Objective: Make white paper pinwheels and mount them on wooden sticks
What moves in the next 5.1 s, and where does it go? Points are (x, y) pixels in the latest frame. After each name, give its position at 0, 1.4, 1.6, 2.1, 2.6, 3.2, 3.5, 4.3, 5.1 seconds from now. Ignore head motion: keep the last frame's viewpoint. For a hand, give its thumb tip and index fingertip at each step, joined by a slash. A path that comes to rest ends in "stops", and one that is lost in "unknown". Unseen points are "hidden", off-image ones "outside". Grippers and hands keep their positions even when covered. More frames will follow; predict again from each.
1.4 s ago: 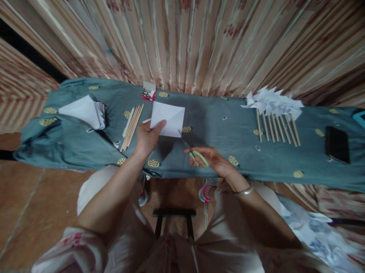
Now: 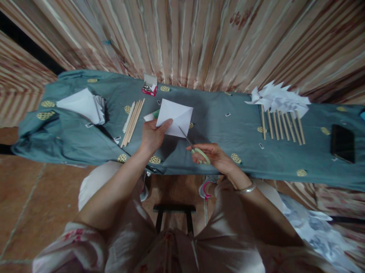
white creased paper square: (175, 118) (177, 121) (177, 121) (176, 121) (172, 120) (187, 141) (186, 124) (175, 117) (171, 113)
scissors with pale green handles: (194, 148) (194, 148) (193, 148) (193, 147) (211, 138) (206, 135) (208, 126) (196, 133) (187, 147)
left hand: (174, 120)/(171, 123) (176, 122)/(174, 128) (176, 123)/(174, 127) (176, 123)/(174, 127) (172, 122)/(169, 123) (187, 138)/(182, 142) (184, 125)/(186, 124) (182, 124)/(177, 129) (177, 120)/(173, 122)
right hand: (192, 156)/(187, 151) (190, 156)/(186, 152) (190, 157)/(187, 151) (190, 157)/(187, 151) (206, 144)/(203, 139) (197, 147)/(199, 135) (195, 132)/(201, 125) (187, 134)/(187, 134) (178, 153)/(181, 151)

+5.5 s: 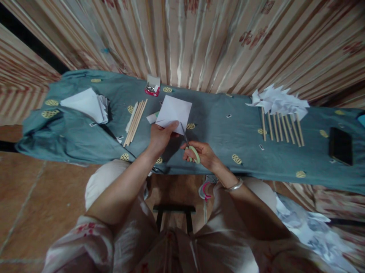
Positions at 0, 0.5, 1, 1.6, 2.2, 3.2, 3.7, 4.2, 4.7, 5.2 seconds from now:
white creased paper square: (174, 114) (173, 114) (174, 115) (178, 117) (179, 117) (180, 117) (180, 118) (180, 118) (172, 112) (186, 121)
scissors with pale green handles: (189, 146) (189, 146) (189, 147) (190, 146) (191, 145) (191, 145) (191, 145) (191, 145) (193, 149) (217, 130)
left hand: (180, 121)/(176, 124) (180, 122)/(176, 124) (180, 122)/(176, 123) (182, 125)/(177, 123) (183, 126)/(179, 124) (183, 126)/(179, 126) (182, 127)/(179, 125) (183, 126)/(179, 125) (176, 121)/(170, 120) (182, 128)/(180, 125)
right hand: (182, 152)/(183, 151) (181, 155)/(183, 151) (181, 156)/(183, 151) (181, 153)/(183, 149) (182, 154)/(185, 149) (182, 153)/(185, 150) (182, 154)/(185, 150) (182, 154)/(185, 150) (186, 160)/(188, 155) (210, 130)/(208, 130)

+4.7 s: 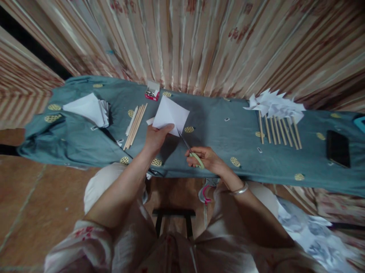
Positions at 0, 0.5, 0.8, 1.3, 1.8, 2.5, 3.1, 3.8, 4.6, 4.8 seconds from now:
white creased paper square: (171, 116) (184, 125) (190, 131) (194, 137) (195, 133) (202, 121) (174, 116) stops
scissors with pale green handles: (191, 152) (215, 133) (214, 130) (215, 126) (215, 124) (223, 120) (204, 130) (191, 149) stops
left hand: (175, 125)/(169, 124) (181, 132)/(179, 128) (186, 137)/(185, 136) (191, 140)/(188, 139) (189, 139)/(185, 143) (190, 133)/(190, 134) (170, 115)/(170, 117) stops
right hand: (184, 163)/(187, 158) (208, 133)/(206, 134) (204, 132)/(205, 130) (201, 129)/(206, 126) (202, 125)/(207, 123) (211, 117)/(217, 120) (200, 125)/(195, 133) (185, 152)/(184, 155) stops

